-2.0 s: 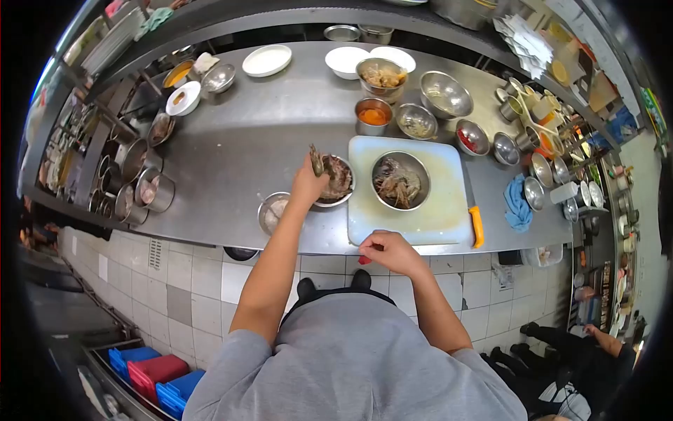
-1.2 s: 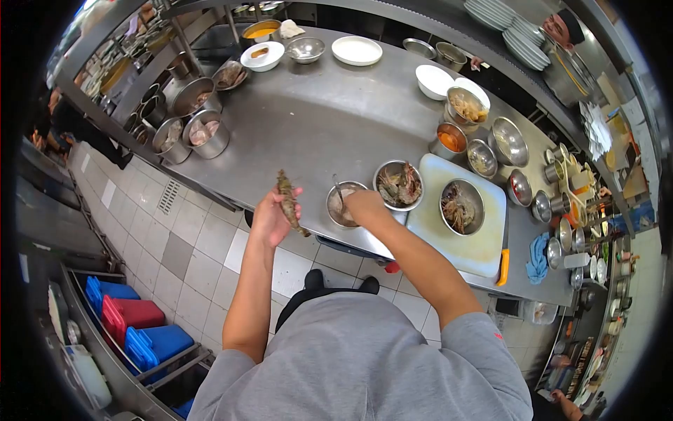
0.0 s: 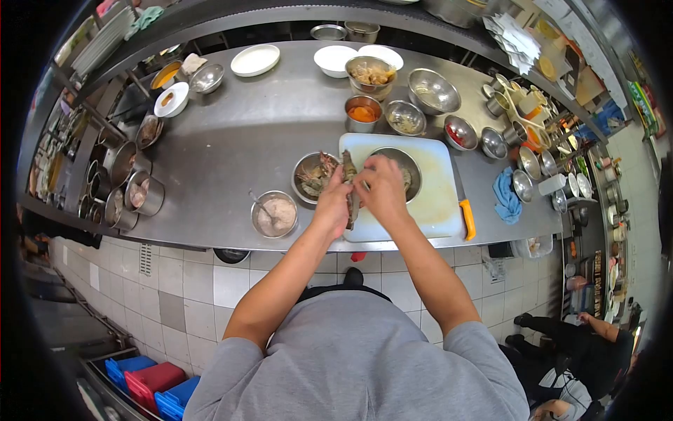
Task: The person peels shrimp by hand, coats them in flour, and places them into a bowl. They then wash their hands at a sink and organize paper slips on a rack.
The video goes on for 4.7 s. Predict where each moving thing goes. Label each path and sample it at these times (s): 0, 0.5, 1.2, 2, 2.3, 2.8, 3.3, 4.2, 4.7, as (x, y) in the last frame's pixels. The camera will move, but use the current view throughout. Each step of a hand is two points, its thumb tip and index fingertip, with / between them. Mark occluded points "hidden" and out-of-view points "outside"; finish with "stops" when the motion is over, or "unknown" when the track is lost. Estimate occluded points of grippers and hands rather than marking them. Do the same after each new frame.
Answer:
raw whole shrimp: (350, 187) (387, 170) stops
raw whole shrimp: hidden hidden hidden (235, 213) (241, 232) (294, 219) (322, 217) (407, 176) (407, 176)
left hand: (349, 186)/(343, 165) (350, 191)/(348, 170) (325, 187)/(333, 178) (225, 193)/(244, 195) (229, 217)/(251, 214) (296, 202)/(300, 196) (319, 200)/(328, 196) (343, 208)/(336, 174) (310, 165)/(327, 161)
right hand: (361, 187)/(362, 183) (430, 210)/(431, 210) (393, 238)/(394, 237) (276, 219)/(279, 219) (279, 221)/(283, 218) (296, 202)/(297, 197) (330, 198)/(333, 199) (440, 237)/(441, 237) (373, 213)/(374, 212)

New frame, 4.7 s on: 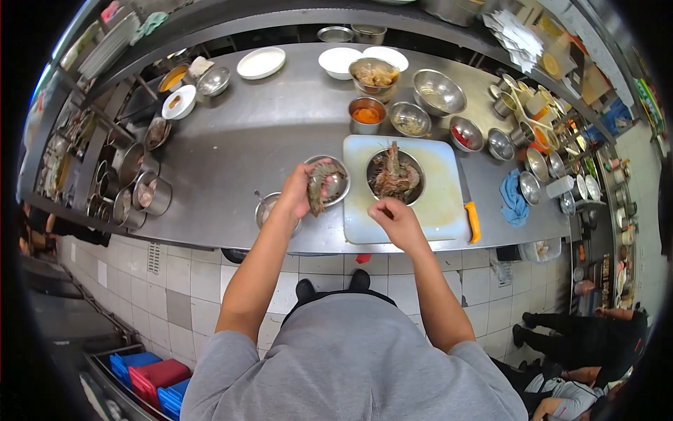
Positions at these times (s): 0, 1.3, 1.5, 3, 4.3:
raw whole shrimp: (318, 184) (302, 219) (323, 213) (401, 179) (401, 179)
raw whole shrimp: hidden (306, 181) (306, 181) (331, 185) (255, 224)
left hand: (311, 166)/(328, 162) (295, 214)/(304, 201) (310, 213)/(320, 200) (336, 198)/(335, 181) (242, 217)/(257, 205)
right hand: (372, 214)/(374, 213) (306, 214)/(312, 207) (333, 195)/(338, 191) (381, 254)/(382, 252) (299, 208)/(305, 207)

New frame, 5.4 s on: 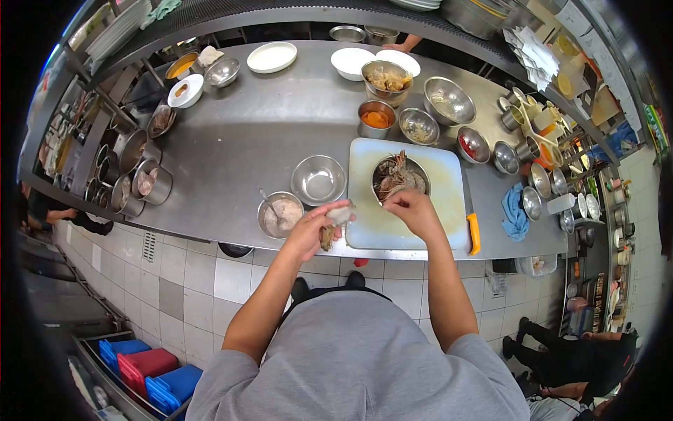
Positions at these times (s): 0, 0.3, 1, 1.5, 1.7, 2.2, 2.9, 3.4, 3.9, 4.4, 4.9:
steel bowl of shrimp: (401, 181) (401, 181) (401, 181) (401, 181) (401, 181) (401, 181) (401, 181) (401, 181) (401, 181) (401, 181) (442, 210)
shallow steel mixing bowl: (319, 180) (319, 180) (319, 180) (319, 180) (316, 178) (293, 203) (285, 224) (285, 328) (294, 370) (379, 375) (412, 381)
steel pot of pink paste with spoon: (281, 215) (281, 215) (281, 215) (275, 218) (227, 230) (106, 175) (118, 150) hidden hidden hidden hidden
raw whole shrimp: (335, 220) (387, 185) (408, 186) hidden hidden hidden hidden hidden hidden hidden hidden
left hand: (333, 224)/(348, 204) (387, 192)/(392, 172) (238, 193)/(232, 187) (259, 221)/(257, 226) (212, 232)/(211, 238) (102, 189)/(104, 187) (113, 153)/(114, 155) (122, 145)/(124, 147) (150, 155)/(150, 142) (377, 186)/(376, 187) (423, 202)/(427, 199)
right hand: (386, 210)/(390, 207) (417, 228)/(418, 228) (441, 213)/(451, 214) (350, 205)/(339, 188) (320, 214)/(321, 198) (292, 234)/(295, 227) (279, 256)/(282, 250) (278, 347)/(281, 348) (277, 372)/(281, 377) (358, 382)/(362, 385) (398, 385)/(398, 389)

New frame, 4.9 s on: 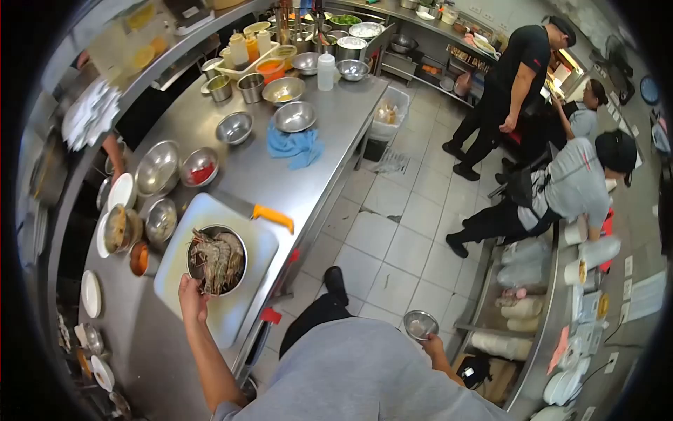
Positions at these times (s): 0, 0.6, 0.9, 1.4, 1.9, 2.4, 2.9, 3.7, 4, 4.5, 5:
steel bowl of shrimp: (217, 260) (346, 126) (349, 113) (350, 109) (345, 119) (377, 83) (370, 75) stops
shallow steel mixing bowl: (420, 325) (419, 119) (402, 92) (348, 88) stops
translucent squeeze bottle: (326, 72) (326, 72) (326, 72) (326, 72) (326, 72) (326, 72) (326, 72) (326, 67) (307, 75) stops
raw whole shrimp: hidden hidden hidden hidden hidden hidden hidden hidden (373, 57) (356, 45) (349, 53)
small steel bowl with white residue: (352, 71) (352, 71) (352, 71) (352, 71) (352, 71) (339, 64) stops
left hand: (198, 281)/(198, 274) (330, 132)/(328, 130) (343, 121)/(340, 119) (348, 115)/(345, 112) (345, 125)/(342, 124) (377, 83)/(374, 83) (376, 79)/(375, 81) (342, 58)/(324, 52) (324, 65)/(306, 60) (347, 88)/(328, 84) (376, 136)/(364, 144)
right hand: (416, 340)/(423, 340) (420, 119)/(427, 122) (413, 100)/(415, 100) (392, 80)/(386, 76) (374, 74)/(369, 70) (359, 66)/(354, 64) (386, 60)/(379, 58) (371, 68)/(365, 65) (374, 57)/(368, 55) (354, 45)/(347, 47) (352, 46)/(349, 48)

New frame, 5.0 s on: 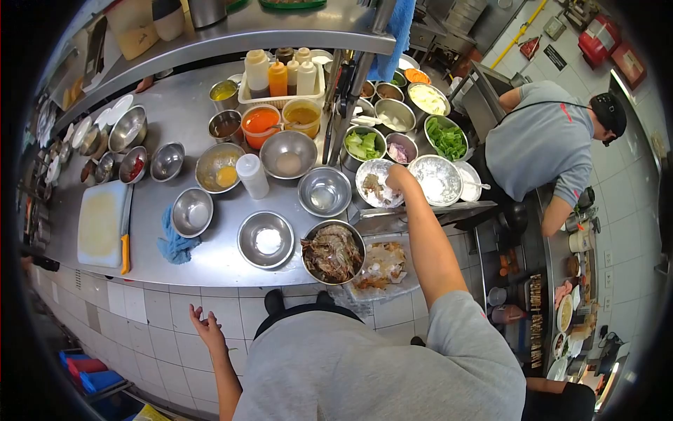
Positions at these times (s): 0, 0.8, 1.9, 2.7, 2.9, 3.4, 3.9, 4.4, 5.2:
raw whole shrimp: hidden hidden hidden hidden hidden hidden hidden (368, 233) (372, 186)
raw whole shrimp: (375, 187) (381, 186) (381, 187) (374, 184) (377, 184) (276, 223) (273, 232) stops
left hand: (210, 314)/(190, 305) (218, 339)/(203, 332) (219, 336)/(212, 331) (213, 323)/(210, 315) (228, 291)/(223, 279) (254, 240)/(247, 225) (323, 247)/(322, 238) (366, 228)/(370, 218) (355, 184)/(358, 171)
right hand: (390, 184)/(390, 180) (382, 188)/(372, 183) (379, 195)/(380, 178) (378, 183)/(372, 166) (380, 187)/(373, 174) (282, 223)/(277, 206) (359, 220)/(356, 209) (417, 240)/(415, 231) (386, 202)/(376, 194)

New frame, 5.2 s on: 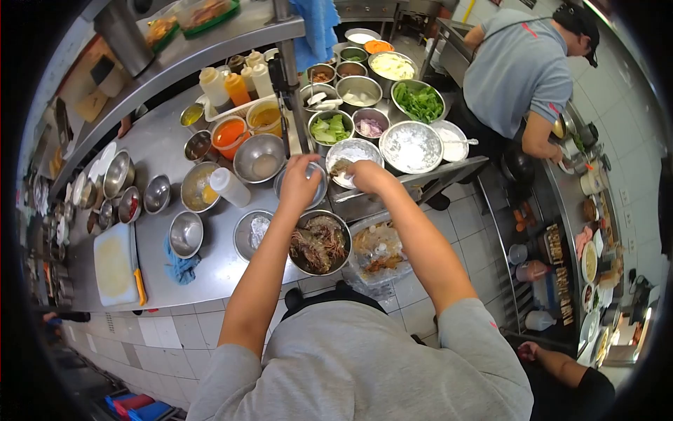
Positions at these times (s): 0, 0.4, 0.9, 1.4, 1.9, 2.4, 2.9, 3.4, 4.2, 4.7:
raw whole shrimp: (343, 168) (345, 169) (346, 167) (346, 167) (358, 168) (354, 167) (347, 167) (332, 143) (261, 235) (261, 235)
left hand: (316, 171)/(317, 158) (252, 249)/(249, 238) (232, 290)/(228, 281) (222, 295)/(218, 286) (224, 301)/(220, 293) (222, 298)/(218, 290) (219, 295)/(217, 287) (217, 296)/(214, 288) (291, 265)/(292, 255) (308, 259)/(311, 241)
right hand: (360, 181)/(349, 176) (353, 167)/(342, 158) (350, 165)/(345, 153) (351, 170)/(340, 170) (359, 166)/(349, 156) (348, 162)/(346, 141) (346, 174)/(333, 147) (333, 152)/(331, 127) (311, 212)/(308, 196) (369, 235)/(364, 223)

